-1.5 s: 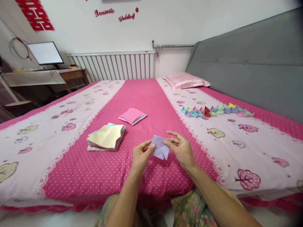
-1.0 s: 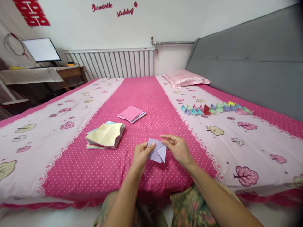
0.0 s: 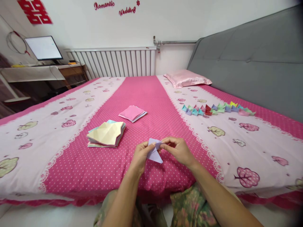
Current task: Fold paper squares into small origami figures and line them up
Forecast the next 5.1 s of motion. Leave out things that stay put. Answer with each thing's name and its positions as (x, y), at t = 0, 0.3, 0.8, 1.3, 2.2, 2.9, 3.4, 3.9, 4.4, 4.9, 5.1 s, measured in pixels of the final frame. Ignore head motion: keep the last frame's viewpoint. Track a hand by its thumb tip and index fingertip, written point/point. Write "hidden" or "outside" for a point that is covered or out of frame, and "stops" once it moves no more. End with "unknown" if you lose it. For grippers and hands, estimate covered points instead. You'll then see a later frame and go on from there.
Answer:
lavender origami paper: (155, 150) (158, 151) (159, 151) (158, 153) (161, 138) (158, 140) (157, 141) (153, 143) (155, 144) (154, 141) (154, 141)
left hand: (156, 143)/(159, 144) (159, 145)/(161, 146) (162, 146)/(162, 147) (158, 142)/(159, 150) (159, 143)/(160, 144) (159, 144)/(159, 145) (159, 145)/(159, 144) (160, 146)/(158, 143) (161, 146)/(161, 144) (159, 144)/(157, 143) (159, 144)/(157, 143)
right hand: (161, 145)/(160, 146) (161, 145)/(164, 144) (162, 145)/(166, 141) (164, 140)/(163, 139) (164, 142)/(168, 134) (163, 144)/(162, 136) (161, 145)/(160, 138) (162, 144)/(159, 140) (164, 143)/(161, 143) (167, 139)/(164, 138) (167, 139)/(165, 140)

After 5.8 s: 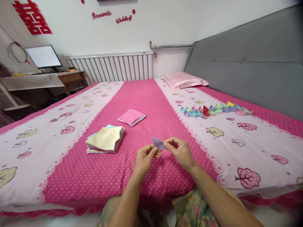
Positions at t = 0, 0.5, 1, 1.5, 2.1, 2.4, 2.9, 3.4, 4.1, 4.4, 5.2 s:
lavender origami paper: (158, 144) (159, 144) (155, 145) (156, 146) (164, 149) (167, 146) (162, 149) (162, 148) (164, 154) (165, 152) (162, 152)
left hand: (158, 148)/(160, 148) (158, 147)/(159, 149) (155, 144)/(155, 146) (154, 143)/(154, 145) (161, 148)/(162, 146) (162, 146)/(168, 143) (161, 147)/(160, 137) (159, 148)/(160, 139) (165, 151)/(164, 153) (171, 155)/(169, 156) (165, 151)/(164, 156)
right hand: (164, 143)/(163, 145) (163, 144)/(162, 145) (159, 152)/(158, 144) (160, 149)/(157, 144) (161, 148)/(157, 143) (167, 147)/(161, 144) (167, 147)/(158, 143) (163, 150)/(159, 145) (162, 148)/(162, 148) (164, 145)/(164, 145) (162, 148)/(161, 144)

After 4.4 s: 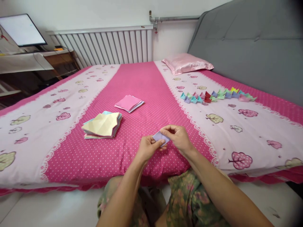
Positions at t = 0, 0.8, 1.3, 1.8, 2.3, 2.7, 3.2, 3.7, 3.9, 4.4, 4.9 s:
lavender origami paper: (161, 138) (158, 138) (157, 139) (155, 143) (158, 142) (157, 142) (157, 141) (157, 141) (157, 140) (157, 140) (159, 135)
left hand: (167, 140)/(166, 142) (162, 137)/(160, 142) (158, 135)/(160, 140) (156, 135)/(157, 141) (158, 135)/(159, 139) (157, 134)/(158, 138) (156, 134)/(157, 137) (156, 134)/(157, 136) (156, 134)/(157, 136) (156, 134)/(158, 138) (157, 136)/(160, 134)
right hand: (161, 131)/(160, 131) (159, 134)/(158, 131) (159, 138)/(159, 134) (160, 148)/(154, 142) (162, 150)/(156, 142) (161, 151)/(155, 141) (161, 152)/(155, 140) (160, 150)/(155, 140) (160, 151)/(155, 139) (161, 145)/(154, 142) (159, 136)/(158, 134)

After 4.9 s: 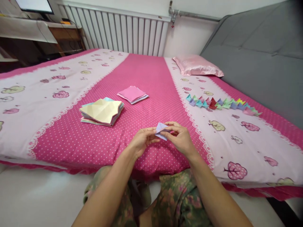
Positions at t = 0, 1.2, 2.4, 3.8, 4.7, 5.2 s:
lavender origami paper: (161, 131) (165, 131) (164, 140) (160, 130) stops
left hand: (159, 132)/(163, 130) (164, 131)/(167, 130) (164, 136)/(164, 142) (160, 132)/(159, 134) (160, 129)/(160, 130) (160, 129)/(160, 126)
right hand: (162, 133)/(160, 130) (166, 129)/(169, 127) (162, 134)/(161, 129) (163, 132)/(164, 130) (165, 130)/(162, 130) (164, 129)/(165, 131)

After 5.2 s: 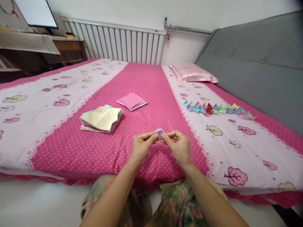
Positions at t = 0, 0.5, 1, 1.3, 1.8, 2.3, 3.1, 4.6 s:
lavender origami paper: (160, 134) (160, 133) (159, 135) (159, 136) (163, 140) (159, 141) (161, 135) (159, 138)
left hand: (159, 135)/(159, 132) (158, 135)/(158, 129) (157, 135)/(159, 130) (158, 136)/(160, 133) (162, 137)/(161, 133) (159, 137)/(160, 143) (166, 142)/(161, 142) (162, 139)/(161, 137)
right hand: (163, 135)/(164, 137) (162, 136)/(165, 137) (161, 136)/(164, 136) (161, 136)/(162, 131) (164, 135)/(163, 136) (161, 136)/(160, 137) (164, 133)/(165, 136) (162, 135)/(159, 134)

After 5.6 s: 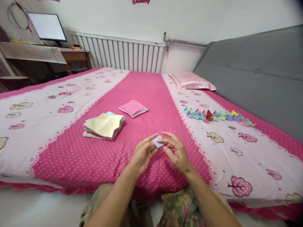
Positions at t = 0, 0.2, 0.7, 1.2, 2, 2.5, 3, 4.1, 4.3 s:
lavender origami paper: (158, 142) (158, 142) (163, 144) (164, 145) (162, 143) (160, 145) (161, 145) (161, 147) (160, 148)
left hand: (158, 143)/(158, 135) (163, 147)/(159, 135) (168, 149)/(164, 153) (166, 150)/(162, 154) (162, 146)/(161, 141) (160, 146)/(161, 144) (162, 147)/(164, 146) (158, 144)/(159, 144) (155, 143)/(156, 142)
right hand: (165, 147)/(158, 141) (163, 145)/(159, 143) (165, 143)/(164, 142) (164, 143)/(165, 145) (163, 144)/(161, 143) (161, 147)/(159, 143) (163, 144)/(161, 145) stops

